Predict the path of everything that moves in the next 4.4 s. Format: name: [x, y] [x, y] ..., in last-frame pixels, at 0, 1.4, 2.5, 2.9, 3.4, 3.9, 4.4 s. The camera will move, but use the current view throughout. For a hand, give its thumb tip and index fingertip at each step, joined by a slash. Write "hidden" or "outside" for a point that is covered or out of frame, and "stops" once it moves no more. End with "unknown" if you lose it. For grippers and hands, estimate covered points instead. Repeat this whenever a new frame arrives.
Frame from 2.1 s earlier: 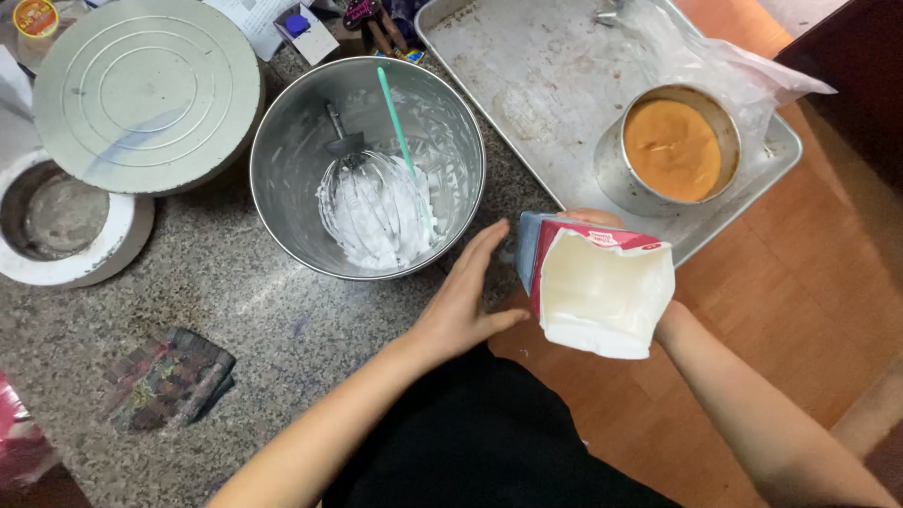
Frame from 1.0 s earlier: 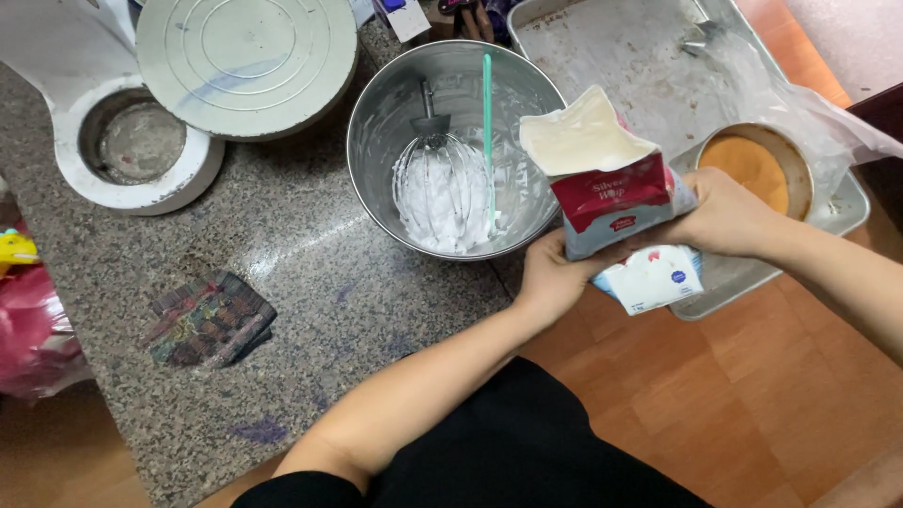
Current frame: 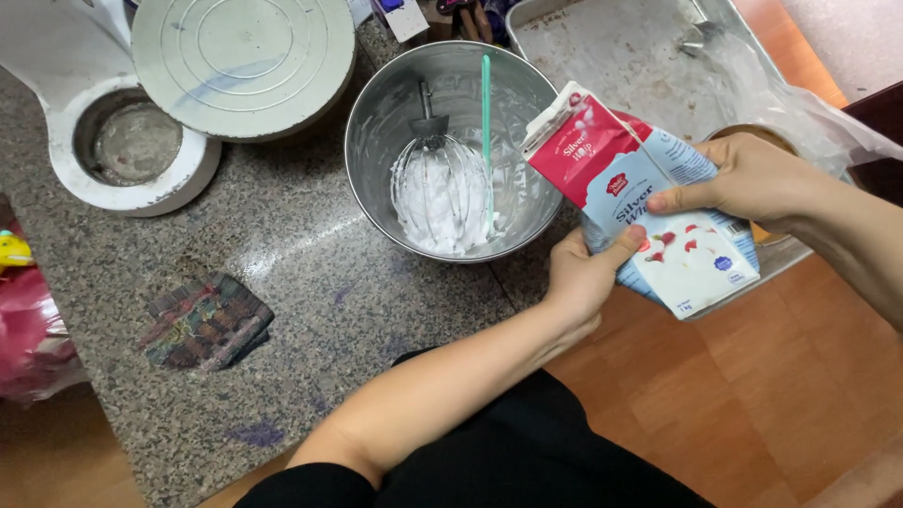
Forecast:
Silver Whip cream carton: [642, 205] [659, 219] [686, 222] [708, 224] [706, 230] [717, 224] [729, 228]
left hand: [634, 230]/[631, 224] [634, 214]/[608, 195] [643, 216]/[649, 210] [647, 211]/[662, 216] [657, 215]/[661, 214] [633, 204]/[656, 206] [652, 205]/[669, 201]
right hand: [655, 208]/[653, 196] [642, 198]/[634, 192] [654, 193]/[675, 194] [647, 195]/[674, 194] [627, 193]/[649, 177] [634, 194]/[647, 193] [629, 177]/[660, 178]

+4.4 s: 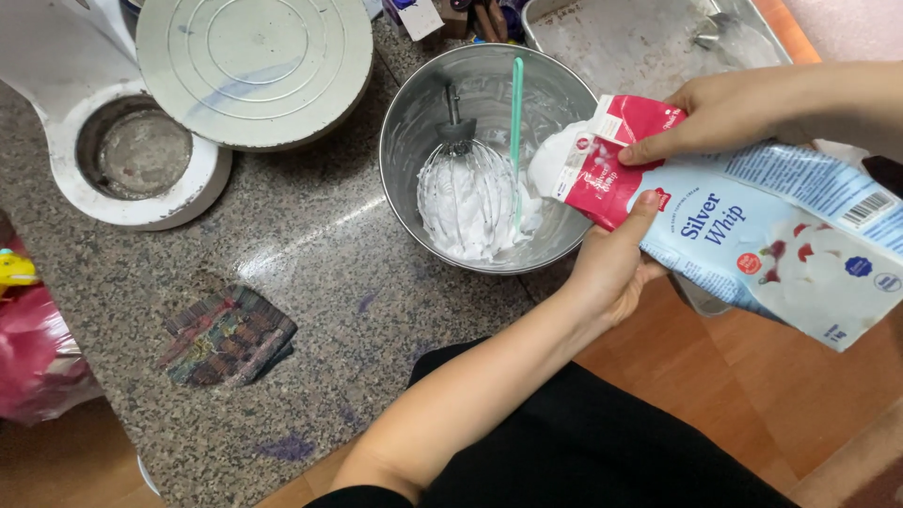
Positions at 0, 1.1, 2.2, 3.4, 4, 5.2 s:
Silver Whip cream carton: [727, 219] [701, 201] [619, 15] [610, 4] [735, 116] [692, 205]
left hand: [649, 197]/[666, 192] [671, 274]/[621, 200] [329, 279]/[322, 253] [580, 268]/[578, 235] [722, 251]/[666, 125] [683, 272]/[662, 171]
right hand: [627, 169]/[656, 169] [725, 198]/[717, 157] [628, 9]/[641, 3] outside/[630, 21] [765, 113]/[752, 125] [680, 277]/[659, 214]

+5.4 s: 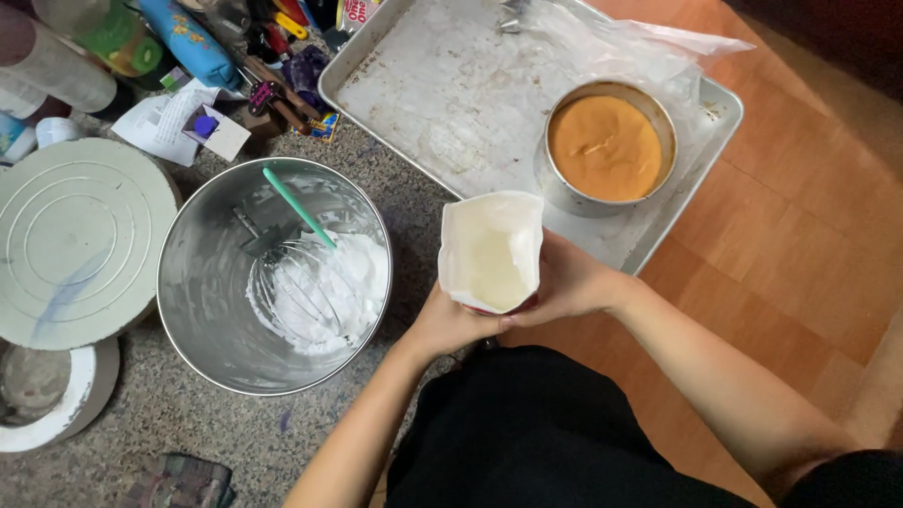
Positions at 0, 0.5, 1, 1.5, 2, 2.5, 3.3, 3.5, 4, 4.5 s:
Silver Whip cream carton: [491, 261] [477, 266] [453, 239] [471, 245] [478, 250] [475, 252] [475, 261] [461, 265] [393, 61] [355, 72]
left hand: [516, 322]/[495, 246] [504, 312]/[464, 241] [498, 260]/[420, 247] [478, 302]/[429, 265] [470, 282]/[450, 261] [457, 270]/[454, 256] [489, 309]/[458, 270] [490, 325]/[454, 277] [307, 416]/[220, 394] outside
right hand: [513, 324]/[496, 233] [497, 314]/[491, 212] [494, 260]/[509, 223] [510, 272]/[510, 220] [515, 256]/[501, 239] [508, 247]/[497, 236] [500, 295]/[484, 252] [488, 300]/[474, 258] [369, 70]/outside [348, 95]/[371, 45]

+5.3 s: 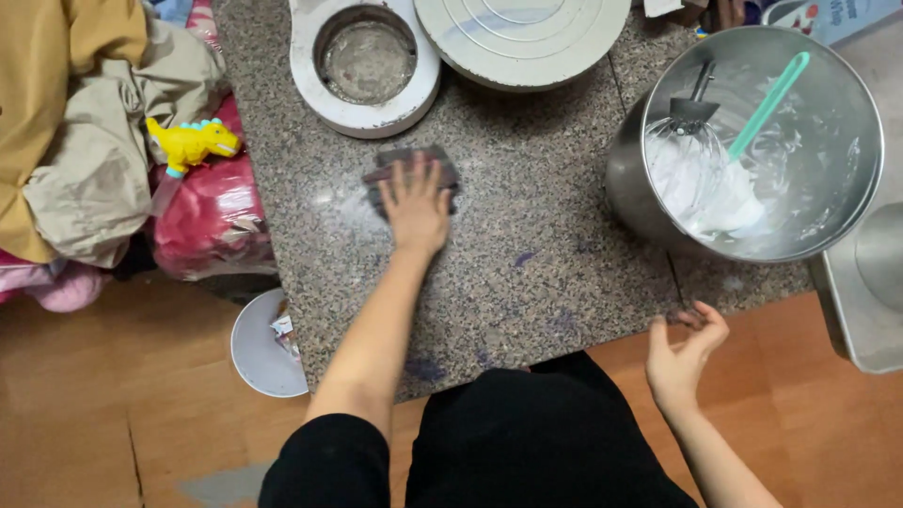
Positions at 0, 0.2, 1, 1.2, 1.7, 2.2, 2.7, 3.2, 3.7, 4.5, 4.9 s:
dark patterned cloth: [412, 178] [492, 229] [658, 274] [765, 260] [791, 216] [790, 240] stops
wire whisk attachment: [686, 141] [686, 141] [686, 141] [686, 141] [686, 141] [686, 141] [678, 141] [723, 176] [713, 184] stops
mint green spatula: [766, 110] [766, 110] [766, 110] [766, 110] [766, 110] [766, 110] [766, 110] [766, 110] [786, 131] [779, 146] [841, 162]
left hand: [453, 195]/[442, 165] [513, 244]/[511, 222] [547, 253]/[576, 264] [559, 215]/[570, 211] [677, 197]/[671, 172] [754, 119]/[730, 97] [717, 96]/[688, 57] [758, 193]/[716, 154] [755, 199]/[716, 163] stops
right hand: [663, 320]/[703, 306] [611, 310]/[631, 290] [664, 269]/[670, 258] [743, 273]/[762, 249] [729, 232]/[733, 201] outside [802, 106]/[799, 75] [810, 107]/[806, 82] [821, 104]/[809, 106] [853, 159]/[827, 141] outside

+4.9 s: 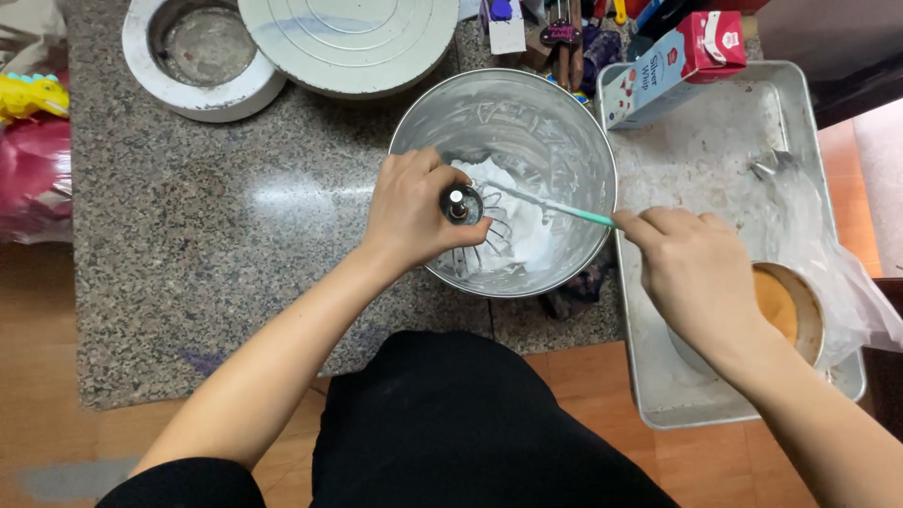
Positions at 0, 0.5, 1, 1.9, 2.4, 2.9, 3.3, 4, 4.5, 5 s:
wire whisk attachment: [464, 212] [467, 214] [462, 212] [466, 212] [463, 212] [463, 210] [462, 210] [462, 208] [468, 208] [467, 233]
mint green spatula: [553, 206] [526, 169] [530, 195] [523, 164] [511, 184] [541, 204] [572, 176] [570, 217] [542, 176] [527, 181]
left hand: [484, 225]/[462, 189] [486, 227]/[463, 190] [484, 226]/[460, 191] [485, 225]/[464, 191] [485, 223]/[463, 190] [485, 222]/[462, 188] [484, 222]/[462, 189] [484, 221]/[460, 186] [491, 222]/[464, 185] [478, 259]/[480, 203]
right hand: [648, 246]/[617, 217] [576, 192]/[567, 179] [595, 222]/[573, 203] [567, 192]/[560, 178] [575, 218]/[553, 197] [620, 248]/[590, 220] [645, 213]/[628, 196] [644, 255]/[621, 237] [598, 212]/[590, 199] [595, 201]/[578, 189]

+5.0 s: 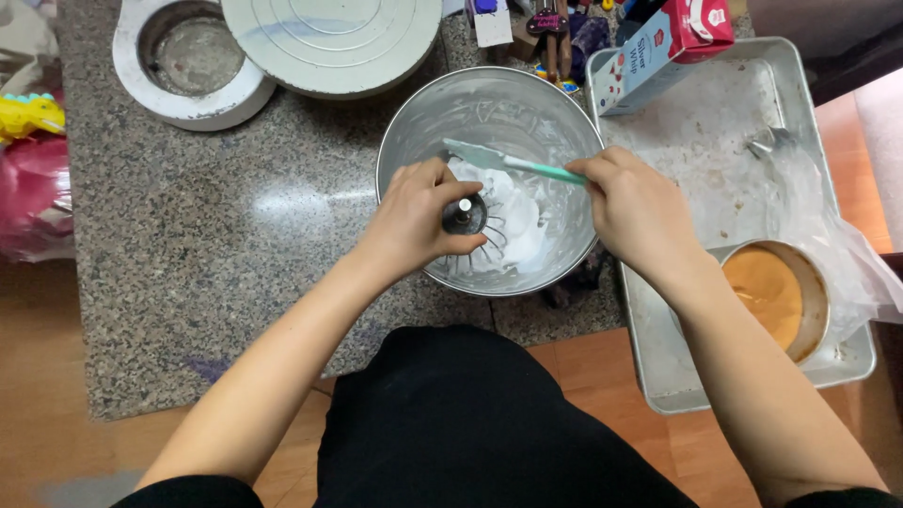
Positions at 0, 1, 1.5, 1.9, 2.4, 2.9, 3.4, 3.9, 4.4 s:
wire whisk attachment: [464, 220] [465, 248] stops
mint green spatula: [522, 165] [577, 239] [506, 206] [538, 224] [555, 205] [513, 217] [593, 203] [524, 206] [519, 223]
steel mixing bowl: [491, 181] [503, 227] stops
left hand: [476, 245]/[476, 189] [465, 280]/[474, 244] [471, 275]/[477, 241] stops
right hand: [590, 181]/[573, 170] [656, 279]/[629, 261] [565, 234]/[545, 215] [606, 263]/[585, 241] [625, 248]/[604, 226] [572, 270]/[551, 234] [665, 258]/[647, 228] [561, 231]/[549, 213] [574, 259]/[560, 240]

